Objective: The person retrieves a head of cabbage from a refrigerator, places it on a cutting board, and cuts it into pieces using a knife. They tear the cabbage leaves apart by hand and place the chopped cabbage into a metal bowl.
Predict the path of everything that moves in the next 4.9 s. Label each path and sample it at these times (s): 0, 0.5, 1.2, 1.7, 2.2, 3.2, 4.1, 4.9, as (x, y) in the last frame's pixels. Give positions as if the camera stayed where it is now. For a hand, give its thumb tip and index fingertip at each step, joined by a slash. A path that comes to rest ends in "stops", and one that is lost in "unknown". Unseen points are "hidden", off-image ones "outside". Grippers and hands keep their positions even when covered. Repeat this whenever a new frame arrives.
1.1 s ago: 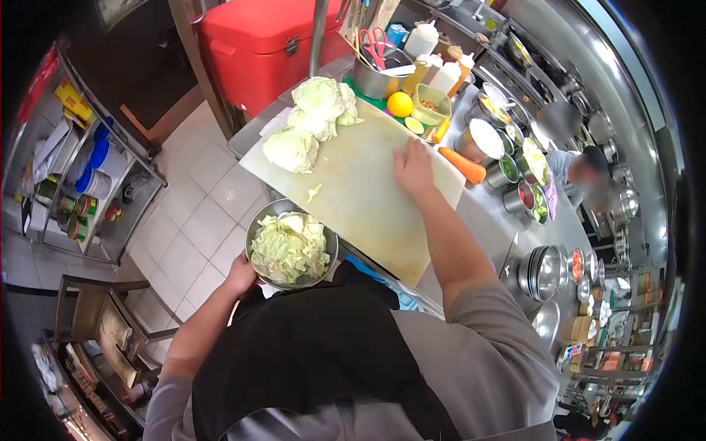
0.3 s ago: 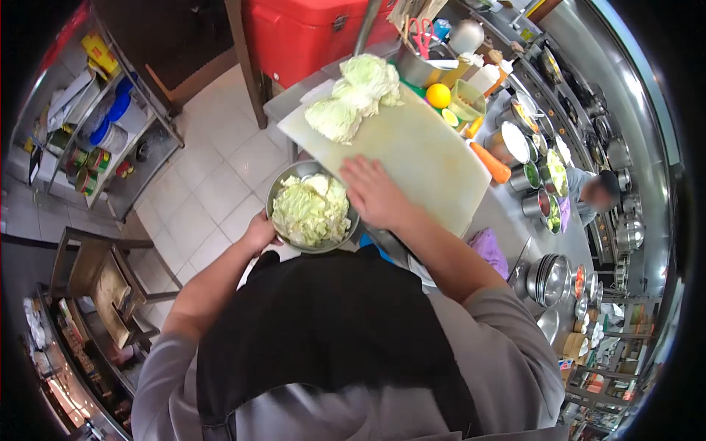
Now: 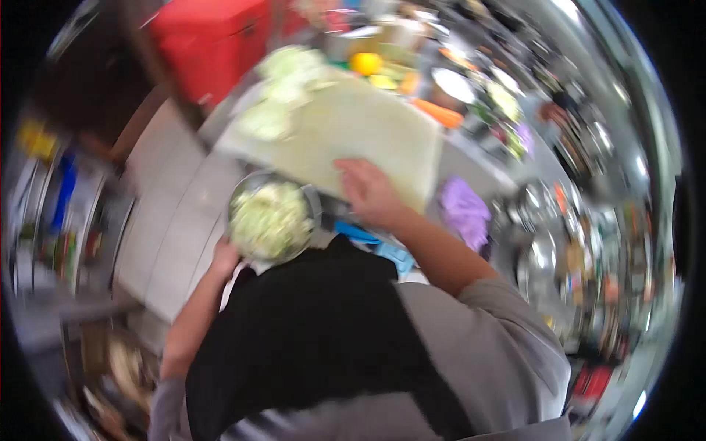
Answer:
metal bowl of chopped cabbage: (271, 218) (271, 225) (279, 249) (321, 234) (316, 219) (304, 198) (296, 194) (242, 187)
large black-handled knife: hidden (504, 235) (505, 210) (351, 231) (441, 247) (476, 188) (481, 212) hidden
large empty steel bowl: (539, 267) (539, 267) (539, 267) (539, 267) (539, 267) (539, 267) (563, 263) (391, 4)
left hand: (246, 235)/(246, 231) (245, 236)/(249, 233) (250, 269)/(254, 263) (277, 247)/(283, 243) (270, 231)/(277, 228) (265, 219)/(275, 214) (257, 231)/(263, 222) (227, 225)/(224, 221)
right hand: (342, 180)/(336, 169) (443, 262)/(444, 257) (483, 267)/(493, 249) (404, 264)/(404, 276) (488, 299)/(481, 294) (494, 241)/(499, 222) (540, 285)/(535, 280) (417, 44)/(393, 44)

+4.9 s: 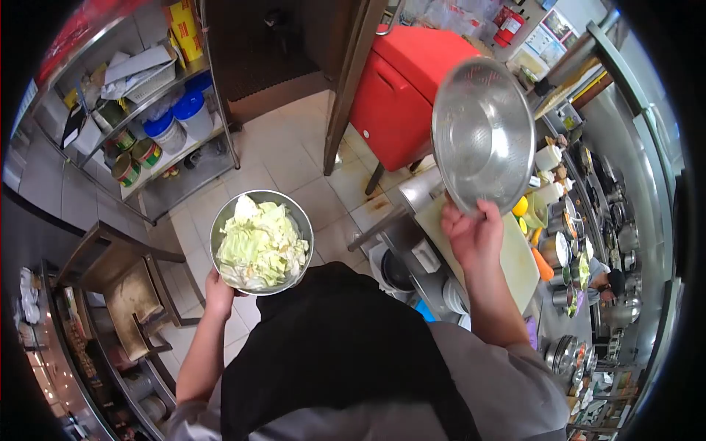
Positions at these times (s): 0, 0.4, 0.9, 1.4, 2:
metal bowl of chopped cabbage: (261, 243) (249, 199) (234, 163) (237, 158) (293, 124)
large empty steel bowl: (483, 137) (454, 43) (458, 15) (424, 5) (471, 63)
brown wooden door with metal handle: (353, 72) (353, 72) (366, 64) (345, 62) outside
left hand: (229, 265)/(232, 259) (220, 221)/(222, 218) (211, 180)/(210, 185) (212, 164)/(214, 167) (270, 119)/(270, 124)
right hand: (484, 200)/(460, 188) (435, 59)/(420, 52) (435, 16)/(426, 12) (406, 15)/(397, 14) (466, 78)/(457, 77)

